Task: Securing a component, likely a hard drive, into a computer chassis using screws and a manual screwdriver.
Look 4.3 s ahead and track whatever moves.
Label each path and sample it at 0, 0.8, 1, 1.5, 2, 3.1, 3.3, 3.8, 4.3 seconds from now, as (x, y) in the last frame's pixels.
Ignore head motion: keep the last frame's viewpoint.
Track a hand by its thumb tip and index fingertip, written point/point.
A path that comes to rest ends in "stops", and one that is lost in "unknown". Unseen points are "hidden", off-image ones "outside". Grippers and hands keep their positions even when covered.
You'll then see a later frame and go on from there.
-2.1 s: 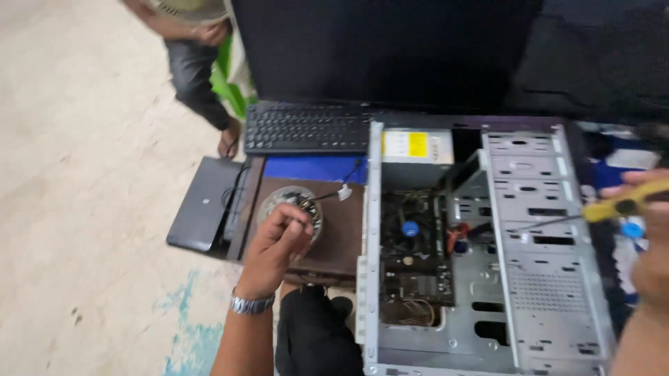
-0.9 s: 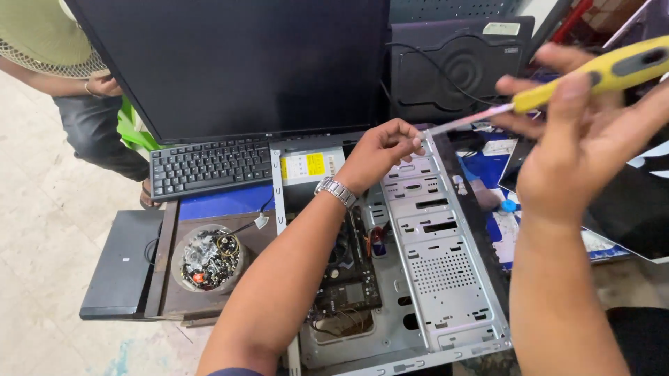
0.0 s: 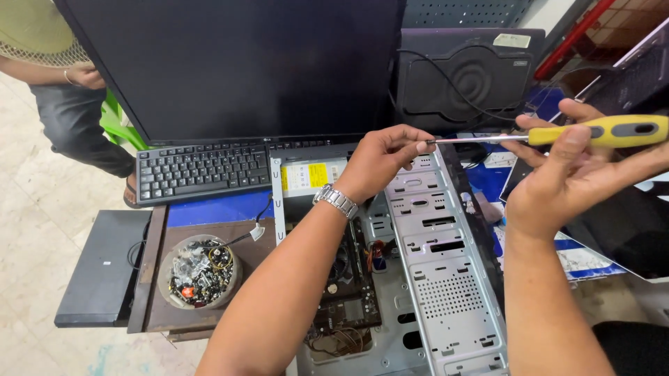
yellow-handled screwdriver: (549, 136) (489, 141) (484, 141) (481, 142) (474, 130) (485, 119) stops
small metal screw: (431, 142) (432, 173) (430, 175) (428, 176) (427, 177) hidden hidden (462, 156) (459, 157)
left hand: (426, 146)/(433, 142) (391, 171)/(426, 154) (394, 171)/(427, 155) (397, 173)/(428, 155) (403, 171)/(428, 155) (451, 158)/(463, 131) (451, 159)/(462, 135) (407, 166)/(418, 161) (391, 176)/(399, 182)
right hand: (587, 125)/outside (499, 117)/(562, 88) (496, 117)/(558, 88) (492, 118)/(549, 86) (504, 108)/(516, 74) (499, 91)/(495, 67) (481, 90)/(496, 69) (500, 86)/(505, 64) (516, 87)/(501, 64)

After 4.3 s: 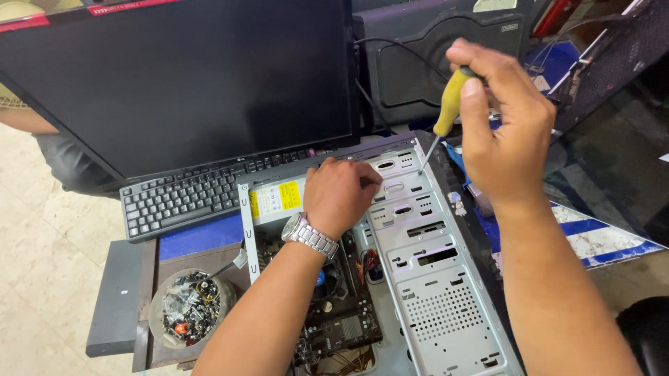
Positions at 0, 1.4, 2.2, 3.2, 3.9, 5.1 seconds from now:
yellow-handled screwdriver: (444, 122) (444, 124) (443, 126) (438, 124) (439, 128) (431, 135)
small metal screw: (420, 172) (410, 179) (408, 180) (407, 181) (404, 185) hidden
left hand: (369, 184)/(378, 190) (374, 178)/(378, 173) (378, 179)/(378, 174) (370, 176)/(375, 169) (365, 177)/(370, 157) (424, 190)/(435, 148)
right hand: (475, 82)/(453, 55) (451, 76)/(464, 50) (433, 83)/(453, 52) (461, 76)/(449, 54) (441, 79)/(449, 55) (445, 94)/(425, 66)

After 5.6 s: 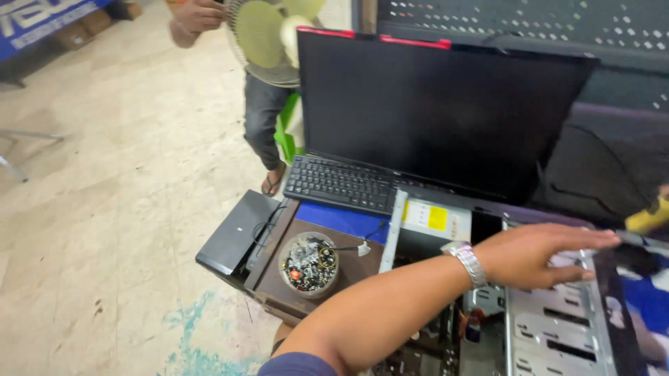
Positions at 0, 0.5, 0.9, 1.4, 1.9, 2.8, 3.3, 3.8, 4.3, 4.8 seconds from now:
yellow-handled screwdriver: (659, 222) outside outside outside (664, 221) outside (666, 223) (666, 221) (661, 221) (651, 225)
small metal screw: hidden hidden (613, 257) (637, 261) (624, 260) (620, 260) (617, 260) (612, 259) (607, 259) (612, 260)
left hand: (588, 276)/(619, 239) (578, 259)/(602, 223) (584, 257)/(611, 225) (591, 259)/(618, 230) (587, 261)/(612, 234) (581, 253)/(601, 226) (579, 253)/(598, 225) (579, 253)/(596, 226) (576, 253)/(593, 226) (578, 247)/(601, 223)

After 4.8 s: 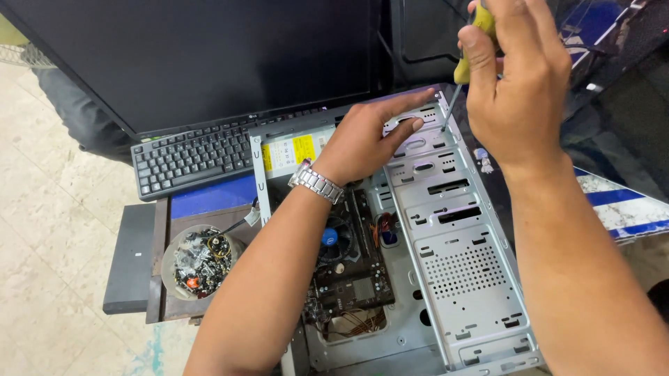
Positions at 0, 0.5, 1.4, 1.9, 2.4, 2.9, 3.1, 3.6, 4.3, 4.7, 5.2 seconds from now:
yellow-handled screwdriver: (463, 70) (459, 66) (418, 82) (412, 84) (409, 87) (406, 87) (420, 82) (411, 79) (408, 80) (410, 81) (402, 83)
small metal screw: hidden hidden (406, 117) (405, 116) (402, 119) (399, 129) (397, 133) (393, 142) (395, 142) (395, 142) hidden
left hand: (423, 123)/(435, 86) (423, 123)/(436, 89) (413, 123)/(422, 111) (413, 123)/(418, 121) (412, 126)/(410, 125) (410, 118)/(427, 108) (412, 116)/(427, 107) (413, 117)/(403, 110) (409, 128)/(401, 117) (409, 122)/(399, 115) (406, 124)/(403, 120)
right hand: (472, 24)/outside (469, 19)/outside (433, 42)/(453, 9) (433, 46)/(438, 10) (416, 42)/(435, 16) (446, 39)/(425, 8) (450, 43)/outside (394, 108)/(403, 95) (395, 108)/(401, 92) (393, 110)/(396, 93) (396, 108)/(393, 94)

